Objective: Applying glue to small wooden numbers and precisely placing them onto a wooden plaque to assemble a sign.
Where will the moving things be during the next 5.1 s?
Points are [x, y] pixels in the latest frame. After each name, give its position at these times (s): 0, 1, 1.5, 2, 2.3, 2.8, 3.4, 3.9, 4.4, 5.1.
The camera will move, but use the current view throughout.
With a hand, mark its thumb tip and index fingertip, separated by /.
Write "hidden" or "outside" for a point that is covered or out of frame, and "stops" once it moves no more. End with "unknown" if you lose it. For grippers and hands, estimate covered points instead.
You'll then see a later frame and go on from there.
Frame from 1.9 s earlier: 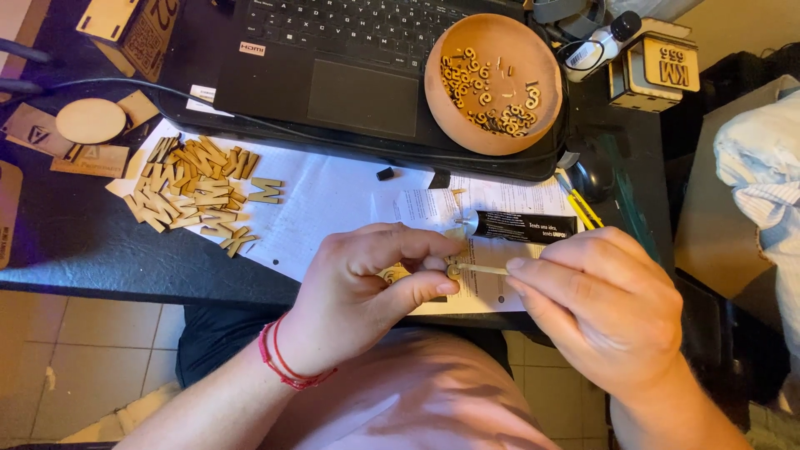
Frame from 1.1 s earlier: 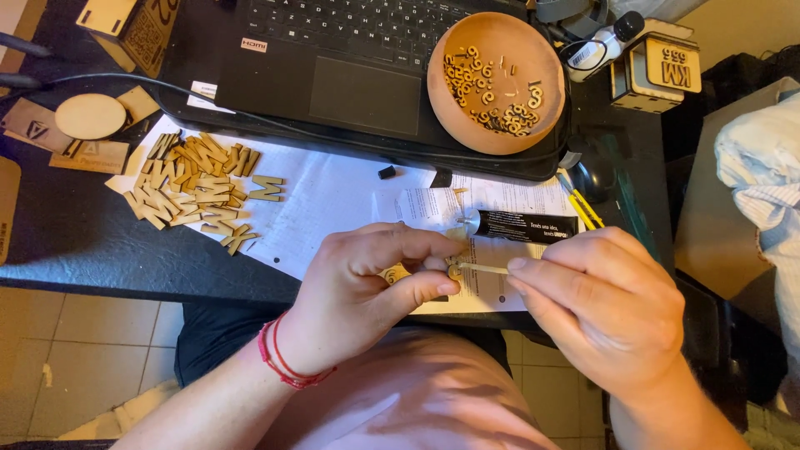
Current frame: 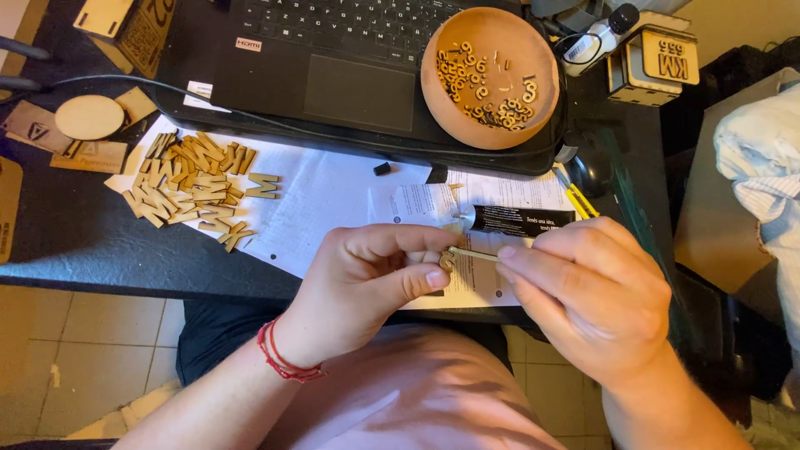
thin wooden glue stick: [478, 255] [517, 256] [529, 257] [521, 268] [523, 271] [526, 270] [526, 271] [526, 272] [495, 313] [437, 316]
small wooden number 5: [446, 261] hidden hidden [412, 273] hidden hidden hidden hidden hidden [417, 280]
left hand: [443, 279]/[454, 241] [248, 268]/[238, 256] [406, 282]/[401, 280] [398, 273]/[397, 277] [383, 271]/[390, 284] [399, 272]/[398, 283] [398, 274]/[393, 282] [418, 275]/[407, 279] [402, 271]/[406, 280] [406, 269]/[401, 276]
right hand: [504, 258]/[507, 255] [670, 277]/[646, 276] [538, 265]/[534, 262] [532, 278]/[531, 269] [533, 278]/[533, 273] [535, 278]/[535, 273] [535, 278]/[536, 273] [534, 278]/[535, 274] [512, 309]/[502, 306] [454, 301]/[447, 299]

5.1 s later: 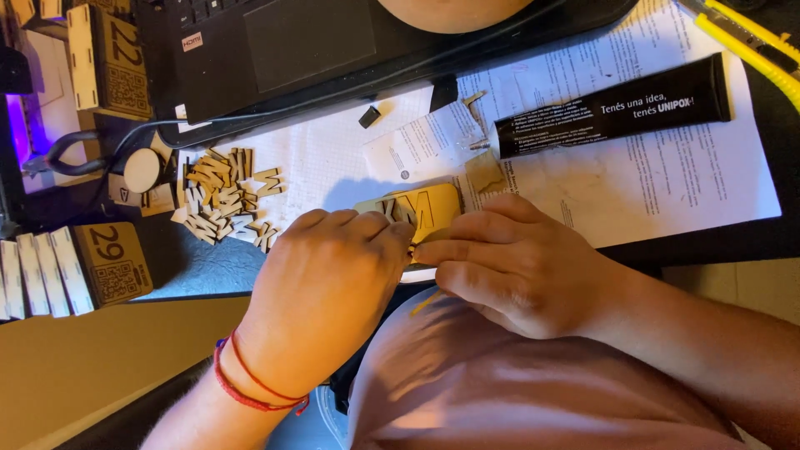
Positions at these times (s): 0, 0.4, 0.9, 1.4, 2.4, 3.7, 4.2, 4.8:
small wooden number 5: [411, 254] [404, 247] [401, 247] [383, 228] hidden hidden [391, 236] [391, 234]
left hand: [392, 245]/[389, 255] [401, 241]/[377, 255] [394, 250]/[393, 253] [355, 253]/[373, 238] [352, 241]/[385, 235] [357, 238]/[384, 234] [376, 239]/[385, 243] [379, 237]/[390, 242]
right hand: [448, 280]/[443, 276] [447, 283]/[440, 276] [439, 279]/[438, 274] [440, 274]/[442, 276] [431, 281]/[437, 281] [436, 283]/[443, 287] [436, 307]/[452, 297] [428, 303]/[445, 290]

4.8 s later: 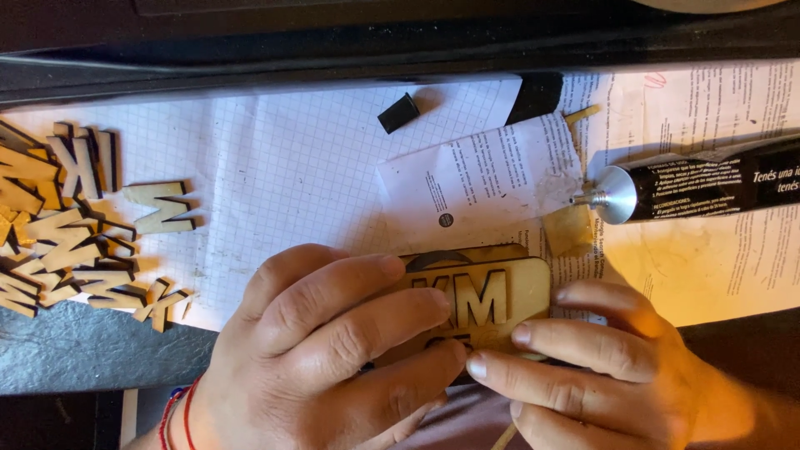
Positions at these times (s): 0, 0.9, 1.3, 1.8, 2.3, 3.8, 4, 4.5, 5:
thin wooden glue stick: [505, 439] [528, 443] [522, 443] [511, 439] [511, 438] [562, 439] [570, 439] [581, 432] hidden
left hand: [453, 364]/[462, 363] [444, 415]/[466, 375] [446, 432]/[475, 370] [451, 427]/[462, 357] [453, 423]/[462, 356] [454, 368]/[464, 368] [462, 376]/[479, 368] [464, 372]/[477, 364] [429, 389]/[447, 374]
right hand: [508, 442]/[519, 407] [532, 423]/[518, 406] [520, 428]/[523, 413] [518, 412]/[487, 389] [511, 410]/[484, 385] [569, 447]/[566, 407] [587, 445]/[571, 413] outside/[587, 413] [600, 448]/[579, 419]

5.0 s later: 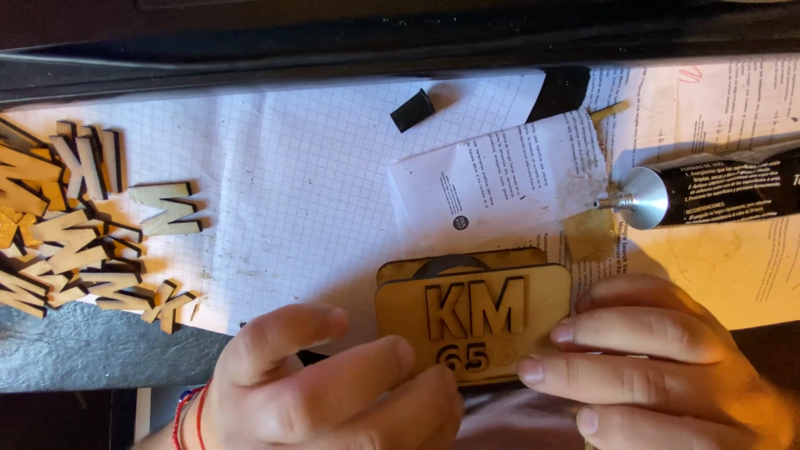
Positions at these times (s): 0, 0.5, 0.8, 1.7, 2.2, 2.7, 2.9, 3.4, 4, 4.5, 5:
thin wooden glue stick: hidden hidden hidden hidden hidden hidden [593, 444] [591, 446] [589, 449] [669, 403] [605, 386]
left hand: [440, 396]/[459, 380] [437, 373]/[454, 365] [437, 374]/[454, 366] [439, 379]/[454, 371] [443, 381]/[458, 368] [353, 420]/[372, 374] [393, 402]/outside [430, 400]/[444, 381] [368, 416]/[381, 424] [322, 344]/[361, 308] [402, 442]/[366, 306]
right hand: outside/[596, 429] outside/[592, 426] outside/[590, 428] outside/[599, 427] outside/[601, 428] outside/[602, 427] outside/[603, 422] outside/[598, 425] outside/[595, 419] [642, 386]/[680, 368] [594, 405]/[634, 374]

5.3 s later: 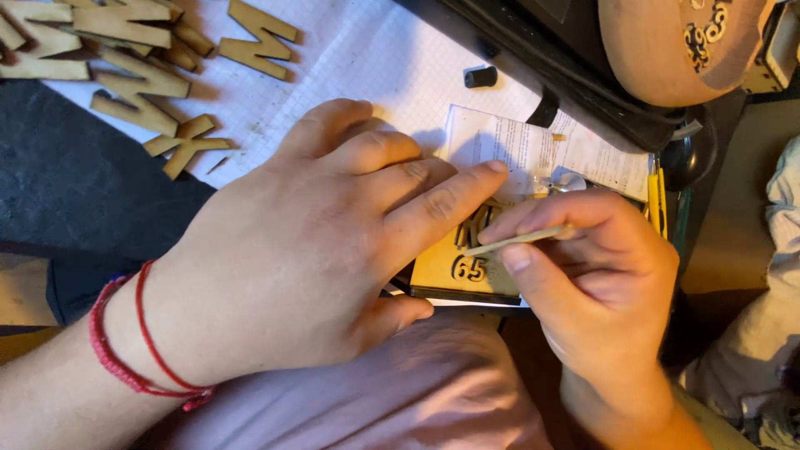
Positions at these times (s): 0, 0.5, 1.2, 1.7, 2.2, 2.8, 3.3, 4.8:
thin wooden glue stick: [515, 240] [507, 251] [493, 297] [488, 289] [495, 264] [514, 344] [514, 346] [615, 321]
left hand: [430, 328]/[493, 169] [416, 309]/[490, 183] [420, 306]/[490, 180] [421, 311]/[492, 179] [417, 305]/[491, 182] [422, 317]/[459, 241] [422, 318]/[467, 254] [475, 320]/[481, 269]
right hand: [509, 247]/[529, 231] [495, 256]/[511, 244] [480, 291]/[487, 289] [480, 284]/[486, 279] [483, 262]/[501, 256] [498, 339]/[510, 342] [498, 343]/[508, 334] [605, 320]/[606, 308]

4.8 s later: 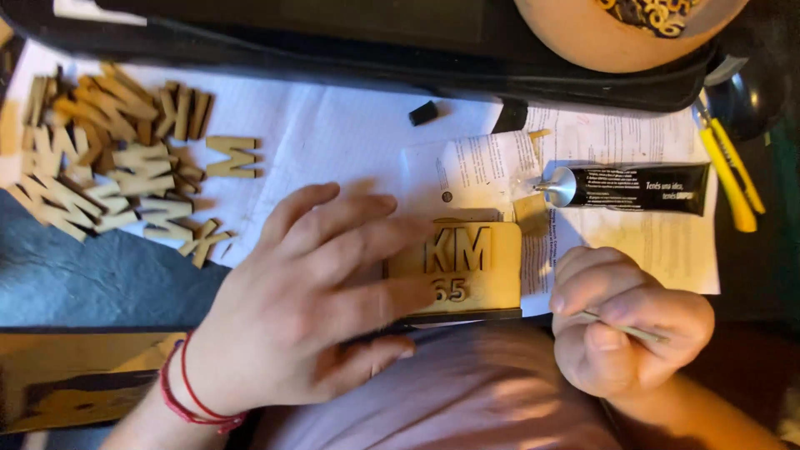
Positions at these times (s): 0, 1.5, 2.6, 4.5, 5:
thin wooden glue stick: [621, 328] [579, 309] [579, 313] hidden hidden
left hand: [413, 350]/[427, 299] [429, 340]/[442, 298] [439, 348]/[448, 297] outside outside
right hand: [604, 329]/[615, 314] [563, 313]/[561, 305] [559, 313]/[557, 309] unknown

